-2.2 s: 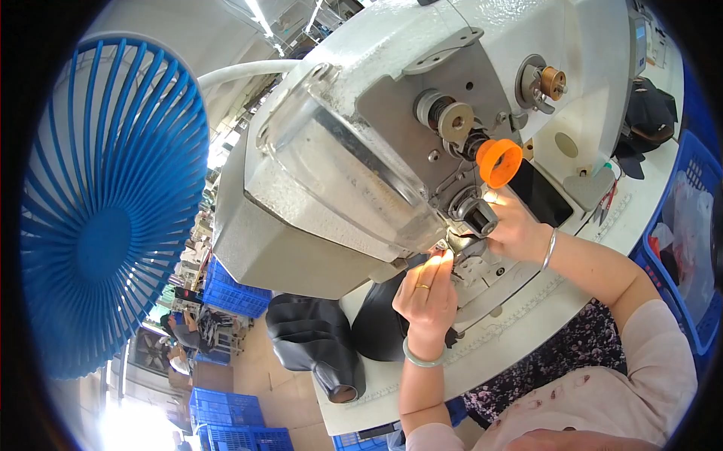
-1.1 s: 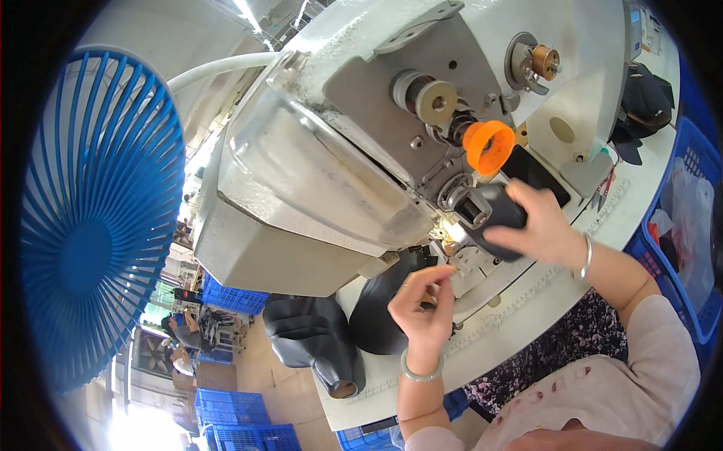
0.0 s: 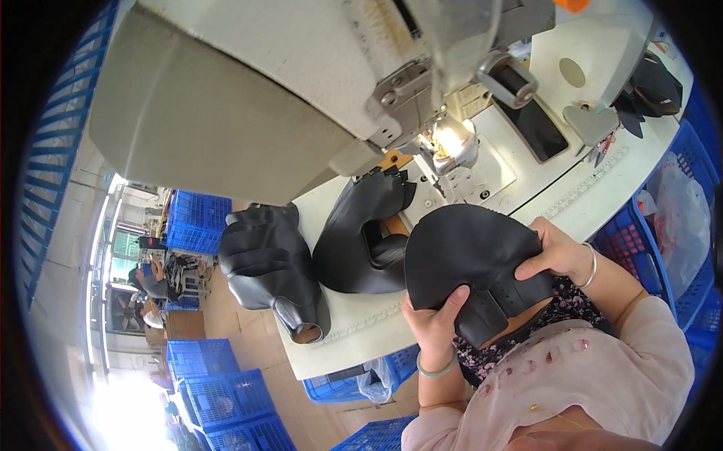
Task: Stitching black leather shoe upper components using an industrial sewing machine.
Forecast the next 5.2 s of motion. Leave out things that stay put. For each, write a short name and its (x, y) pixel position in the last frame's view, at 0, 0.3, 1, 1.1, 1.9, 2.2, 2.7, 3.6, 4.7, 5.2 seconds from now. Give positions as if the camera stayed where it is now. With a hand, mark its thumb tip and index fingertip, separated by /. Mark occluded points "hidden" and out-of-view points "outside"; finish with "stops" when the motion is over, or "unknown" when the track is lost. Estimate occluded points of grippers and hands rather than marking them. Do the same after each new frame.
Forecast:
stitched black leather shoe upper: (474, 268) (390, 320) (255, 293) stops
black leather shoe quarter with tan lining: (657, 86) (657, 86) (657, 86) (657, 86) (651, 91) (643, 121) (518, 235) (478, 167) stops
curved black leather vamp piece: (345, 242) (345, 242) (345, 242) (345, 242) (345, 242) (345, 242) (345, 242) (470, 246) (477, 231) (474, 234)
left hand: (466, 283)/(442, 268) (373, 342)/(341, 315) (258, 306)/(238, 316) (261, 290)/(237, 294) (368, 252)/(363, 242) (441, 262)/(440, 241) (491, 259)/(496, 245) (439, 229)/(434, 181) (447, 215)/(436, 174) (445, 218)/(437, 178)
right hand: (516, 282)/(500, 263) (487, 309)/(454, 253) (503, 405)/(481, 417) (525, 398)/(500, 401) (653, 125)/(648, 113) (637, 173)/(635, 163) (534, 223)/(503, 196) (483, 168)/(474, 165) stops

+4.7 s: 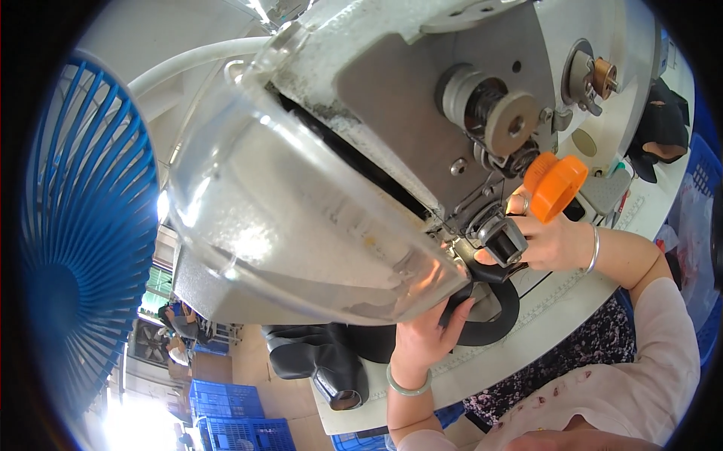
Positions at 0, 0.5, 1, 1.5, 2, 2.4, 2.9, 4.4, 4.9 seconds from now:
black leather shoe quarter with tan lining: (493, 266) (492, 270) (508, 252) (499, 269) (498, 274) (488, 270) (485, 273) (486, 272) (492, 269)
curved black leather vamp piece: (491, 321) (490, 322) (485, 327) (481, 338) (478, 337) (473, 332) (475, 328) (491, 331) (500, 327)
left hand: (469, 300)/(459, 267) (467, 302)/(459, 270) (451, 300)/(460, 263) (440, 298)/(452, 264) (440, 293)/(459, 266) (439, 288)/(455, 263) (441, 290)/(453, 263) (457, 283)/(453, 258) (459, 284)/(451, 262)
right hand: (502, 256)/(489, 256) (505, 255)/(488, 259) (509, 303)/(512, 264) (490, 273)/(506, 295) (485, 272)/(507, 296) (477, 261)/(505, 287) (478, 254)/(503, 259) (477, 242)/(483, 212) (480, 232)/(478, 206)

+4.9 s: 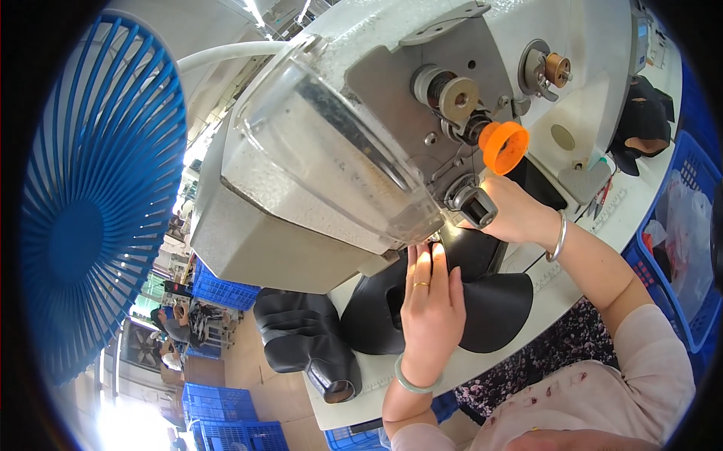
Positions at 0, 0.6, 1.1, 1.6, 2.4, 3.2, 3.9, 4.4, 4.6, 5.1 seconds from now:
black leather shoe quarter with tan lining: (474, 246) (493, 245) (489, 236) (494, 245) (490, 242) (500, 224) (497, 212) (505, 213) (505, 233) (505, 232)
curved black leather vamp piece: (488, 310) (488, 308) (493, 309) (487, 304) (500, 297) (510, 277) (508, 273) (507, 276) (454, 294) (499, 290)
left hand: (447, 270)/(439, 249) (489, 267)/(453, 245) (450, 319)/(466, 293) (475, 311)/(472, 298) (445, 290)/(448, 255) (439, 286)/(451, 251) (432, 287)/(447, 251) (445, 282)/(448, 252) (444, 280)/(439, 257) (445, 288)/(455, 254)
right hand: (466, 221)/(463, 197) (485, 210)/(487, 202) (478, 242)/(487, 223) (479, 233)/(481, 226) (481, 230)/(486, 224) (475, 214)/(486, 211) (467, 208)/(480, 205) (466, 204)/(478, 204) (465, 206)/(473, 205) (464, 205)/(467, 202)

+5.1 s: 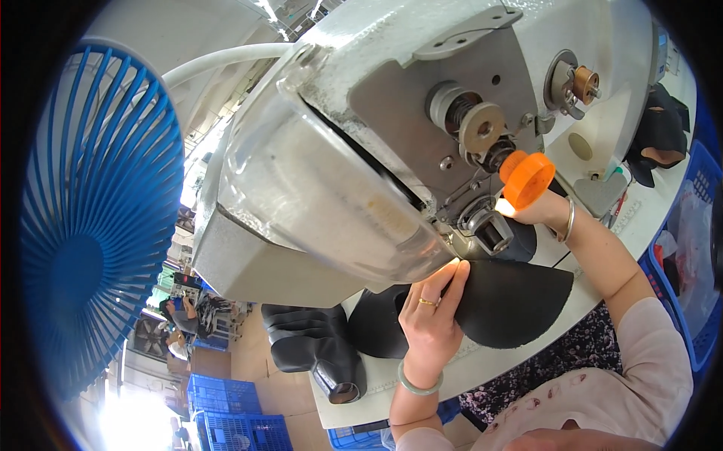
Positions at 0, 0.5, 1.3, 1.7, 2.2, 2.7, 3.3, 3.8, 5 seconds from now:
black leather shoe quarter with tan lining: (517, 242) (516, 236) (515, 241) (517, 243) (510, 251) (508, 255) (508, 255) (499, 254) (496, 264)
curved black leather vamp piece: (508, 302) (505, 295) (504, 301) (499, 303) (484, 304) (494, 303) (503, 298) (496, 297) (492, 305)
left hand: (453, 298)/(465, 264) (464, 288)/(460, 259) (464, 298)/(459, 263) (460, 295)/(456, 262) (444, 290)/(449, 260) (485, 331)/(469, 263) (465, 304)/(470, 263) (457, 301)/(469, 264) (452, 310)/(469, 266)
right hand: (476, 214)/(479, 210) (478, 207)/(479, 204) (482, 208)/(481, 203) (480, 203)/(493, 205) (485, 204)/(495, 205) (490, 216)/(504, 214) (486, 222)/(482, 189) (486, 223)/(498, 218) (482, 223)/(487, 196)

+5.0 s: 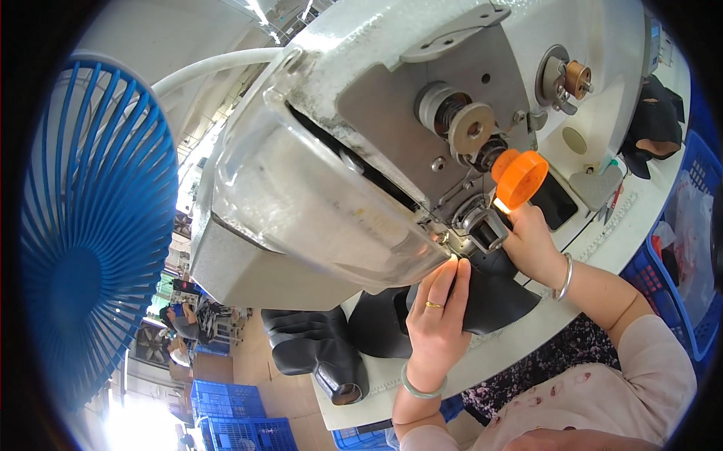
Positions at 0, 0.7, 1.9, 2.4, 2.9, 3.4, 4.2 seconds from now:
black leather shoe quarter with tan lining: (495, 262) (490, 258) (491, 260) (486, 256) stops
curved black leather vamp piece: (491, 302) (489, 302) (485, 304) (483, 298) (481, 291) (481, 289) (487, 292)
left hand: (452, 309)/(468, 264) (449, 301)/(464, 264) (449, 298)/(459, 265) (439, 298)/(456, 262) (439, 294)/(455, 258) (437, 303)/(458, 257) (442, 307)/(466, 266)
right hand: (479, 222)/(483, 194) (479, 219)/(489, 211) (476, 216)/(495, 219) (475, 213)/(488, 209) stops

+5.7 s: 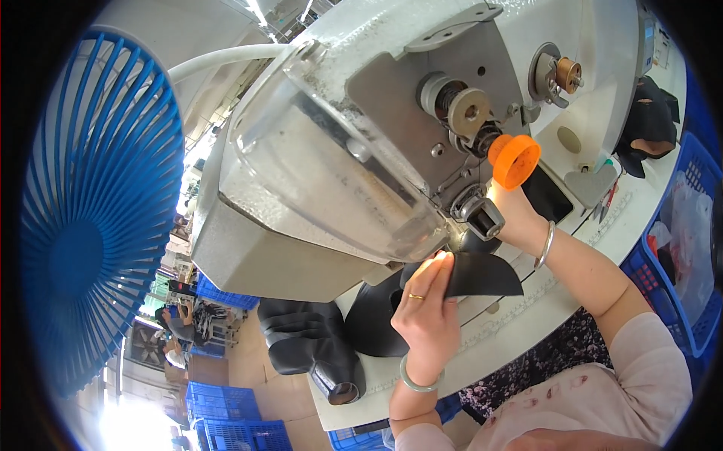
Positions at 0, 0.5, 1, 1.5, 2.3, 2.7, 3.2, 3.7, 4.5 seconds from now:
curved black leather vamp piece: (477, 275) (483, 272) (484, 260) (471, 269) (480, 262) (472, 266) (468, 266) (466, 277) (454, 274)
left hand: (446, 290)/(448, 258) (449, 293)/(454, 256) (447, 284)/(449, 248) (447, 284)/(448, 253) (442, 284)/(455, 252) (433, 281)/(449, 252) (434, 279)/(451, 250) (440, 291)/(456, 255) (438, 284)/(452, 253)
right hand: (459, 195)/(475, 193) (459, 193)/(467, 188) (461, 193)/(465, 182) (461, 207)/(448, 170) (462, 206)/(460, 176) (464, 203)/(473, 177) (477, 208)/(489, 182) (485, 241)/(506, 247) (481, 248)/(504, 262)

